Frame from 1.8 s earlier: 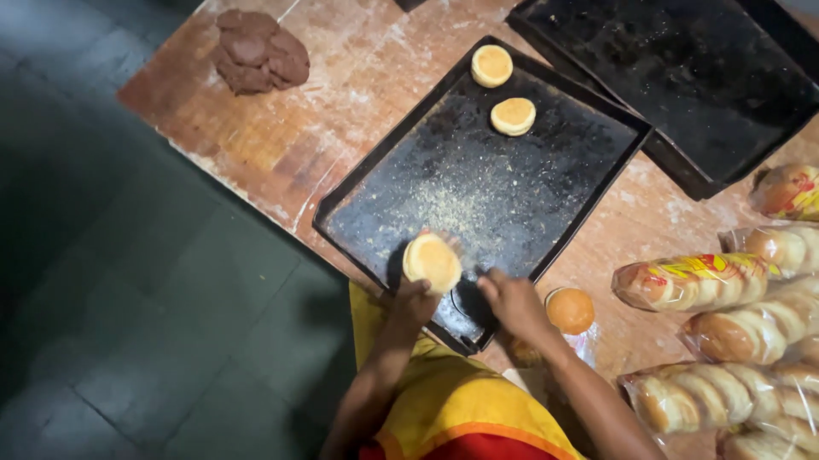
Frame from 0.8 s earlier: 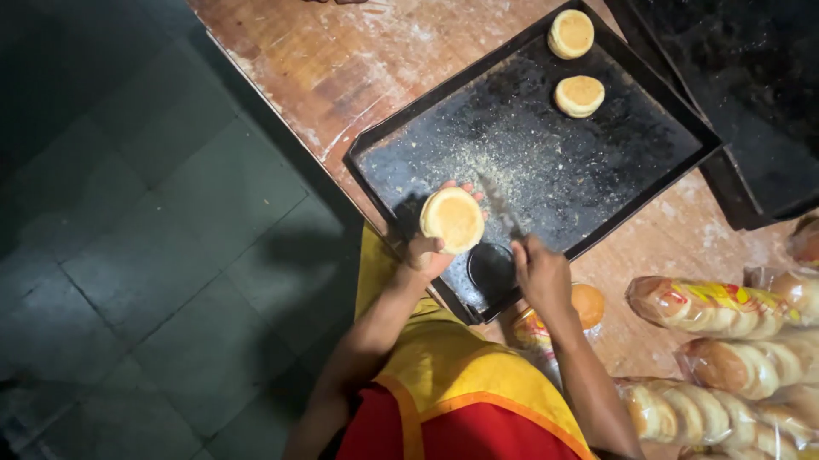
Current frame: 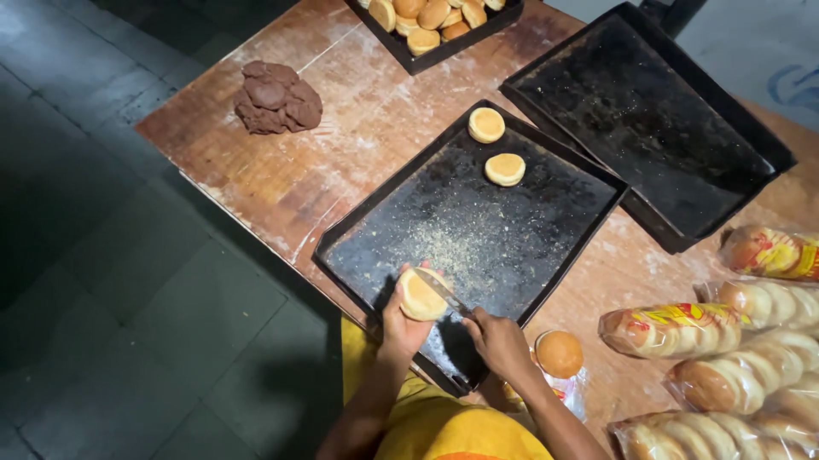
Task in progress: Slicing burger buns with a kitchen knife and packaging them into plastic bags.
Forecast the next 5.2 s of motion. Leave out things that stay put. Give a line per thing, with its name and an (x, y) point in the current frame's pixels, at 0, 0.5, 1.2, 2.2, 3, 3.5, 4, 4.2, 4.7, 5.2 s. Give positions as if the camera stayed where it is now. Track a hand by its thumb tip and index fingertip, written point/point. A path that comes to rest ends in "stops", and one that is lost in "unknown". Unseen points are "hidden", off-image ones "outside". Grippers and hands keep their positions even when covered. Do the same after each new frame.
kitchen knife: (448, 296) (440, 307) (457, 299) (457, 295) (465, 294) (445, 310) (458, 300) (445, 307) (462, 293) (456, 302)
burger bun: (421, 294) (429, 303) (427, 309) stops
left hand: (392, 287)/(408, 266) (416, 319)/(431, 264) (417, 329)/(430, 275) (416, 324)/(431, 273) (421, 326)/(432, 272) stops

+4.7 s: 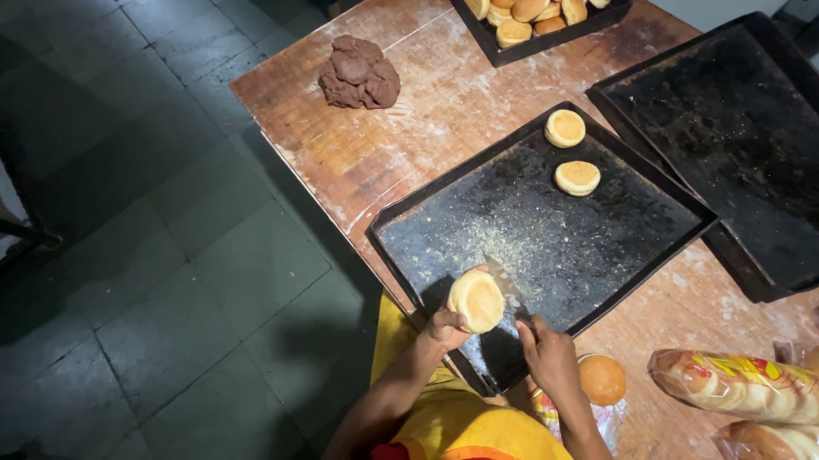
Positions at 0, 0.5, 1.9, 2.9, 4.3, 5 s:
kitchen knife: (511, 294) (503, 301) (506, 293) (509, 298) (488, 303) (480, 314)
left hand: (464, 320)/(484, 268) (464, 320)/(491, 268) (464, 328)/(487, 272) (458, 336)/(490, 281) (460, 292)/(485, 266) (460, 306)/(485, 273)
right hand: (518, 324)/(528, 328) (512, 332)/(521, 334) (515, 325)/(526, 332) (518, 325)/(530, 330) (503, 335)/(513, 339) (499, 342)/(508, 346)

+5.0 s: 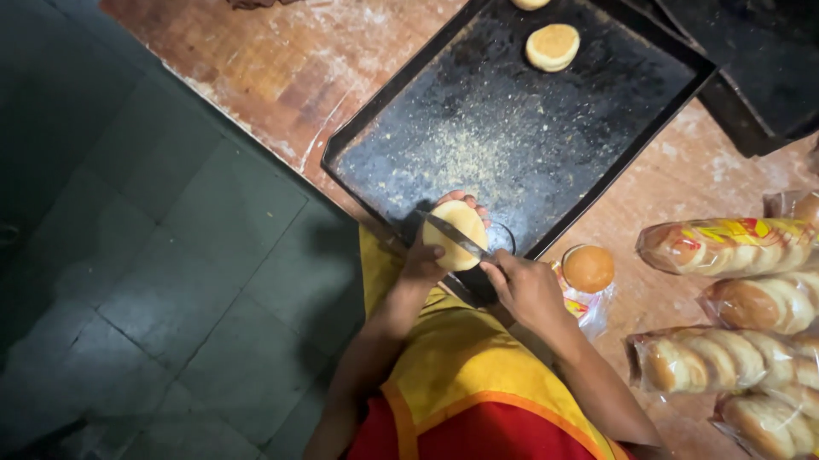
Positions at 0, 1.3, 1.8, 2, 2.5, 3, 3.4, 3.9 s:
kitchen knife: (461, 239) (509, 209) (620, 249) (728, 303) (692, 295) (612, 213) (609, 241) (565, 281)
burger bun: (454, 235) (450, 234) (542, 252) (637, 293) (622, 304) stops
burger bun: (552, 47) (552, 47) (552, 47) (552, 47) (558, 60) (596, 156) (574, 165) (533, 225)
left hand: (436, 238)/(460, 192) (442, 223)/(454, 206) (479, 258)/(480, 244) (504, 143)/(500, 124) (553, 89)/(574, 40) (604, 180)/(619, 127) (562, 200)/(597, 161) (549, 263)/(543, 192)
right hand: (485, 266)/(495, 266) (485, 264)/(512, 234) (569, 273)/(579, 262) (647, 302)/(670, 305) (656, 307)/(668, 311) (593, 238)/(589, 244) (588, 269)/(589, 269) (565, 321)/(568, 331)

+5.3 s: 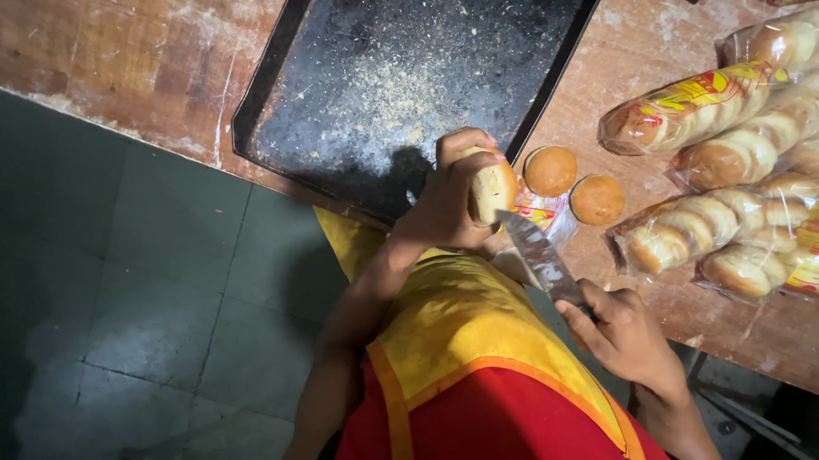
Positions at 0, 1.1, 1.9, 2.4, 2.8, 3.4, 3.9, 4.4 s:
kitchen knife: (543, 259) (543, 262) (544, 251) (525, 254) (534, 237) (521, 238) (529, 243) (538, 217)
left hand: (510, 218)/(495, 159) (508, 223)/(504, 166) (507, 230)/(505, 167) (509, 213)/(493, 158) (509, 213)/(498, 161) (510, 223)/(500, 163) (501, 221)/(501, 157) (478, 186)/(494, 155)
right hand: (562, 307)/(580, 314) (564, 312)/(584, 315) (562, 295)/(581, 303) (540, 300)/(558, 302) (546, 289)/(565, 291) (538, 289)/(557, 293) (548, 294)/(567, 294) (543, 256)/(558, 263)

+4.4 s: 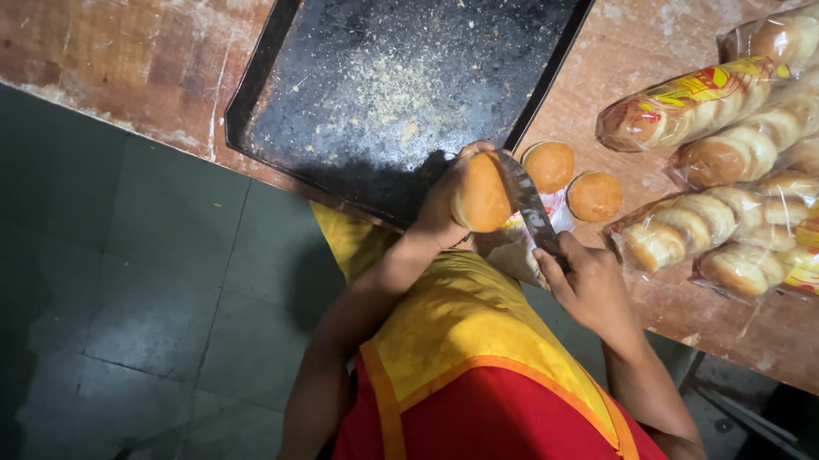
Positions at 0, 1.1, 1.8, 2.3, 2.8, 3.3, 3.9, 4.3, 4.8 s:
kitchen knife: (534, 212) (465, 180) (471, 175) (461, 187) (487, 166) (496, 161) (499, 156) (523, 151) (533, 123)
burger bun: (481, 193) (463, 173) (465, 171) (463, 171) (456, 170) (459, 171) (461, 174) (467, 161) (476, 176)
left hand: (472, 182)/(489, 150) (437, 146)/(451, 150) (442, 147)/(451, 147) (440, 143)/(452, 143) (424, 140)/(476, 129) (425, 144)/(473, 133) (425, 143)/(475, 133) (429, 141)/(463, 128) (446, 155)/(496, 137)
right hand: (539, 252)/(554, 259) (479, 228)/(496, 232) (481, 227)/(500, 233) (473, 233)/(488, 235) (493, 221)/(512, 228) (495, 221)/(510, 226) (500, 210)/(521, 217) (479, 209)/(515, 197) (508, 166)/(529, 167)

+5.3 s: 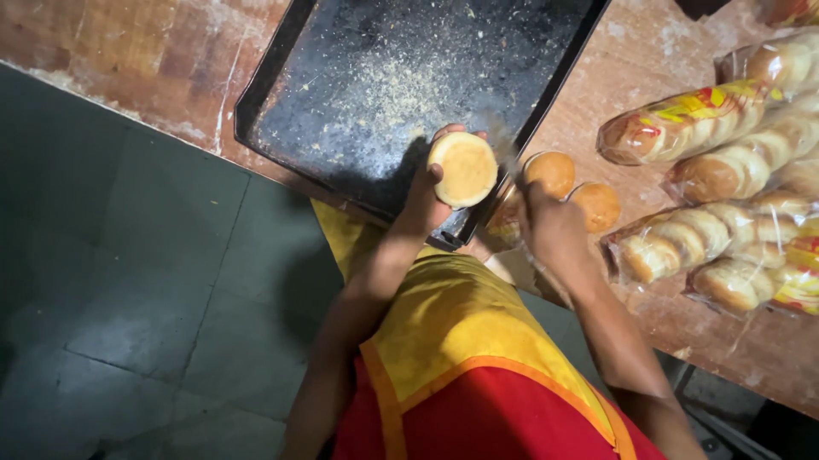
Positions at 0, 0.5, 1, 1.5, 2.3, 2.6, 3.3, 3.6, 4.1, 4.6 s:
kitchen knife: (507, 153) (464, 187) (483, 165) (485, 169) (482, 168) (472, 172) (671, 198) (699, 202) (563, 122) (436, 199)
burger bun: (462, 169) (452, 167) (443, 161) (448, 169) (436, 173) (442, 187) (608, 198) stops
burger bun: hidden hidden hidden hidden hidden hidden outside outside outside (434, 183)
left hand: (434, 167)/(464, 128) (427, 169)/(450, 124) (406, 148)/(431, 126) (435, 195)/(448, 126) (425, 197)/(442, 135) (434, 179)/(438, 159) outside outside outside (409, 206)/(423, 148)
right hand: (510, 198)/(527, 203) (490, 220)/(507, 217) (496, 204)/(511, 204) (498, 209)/(512, 208) (492, 209)/(504, 207) (461, 223)/(482, 195) (617, 208)/(636, 216) (643, 211)/(653, 222) (553, 155)/(560, 147) (462, 221)/(477, 222)

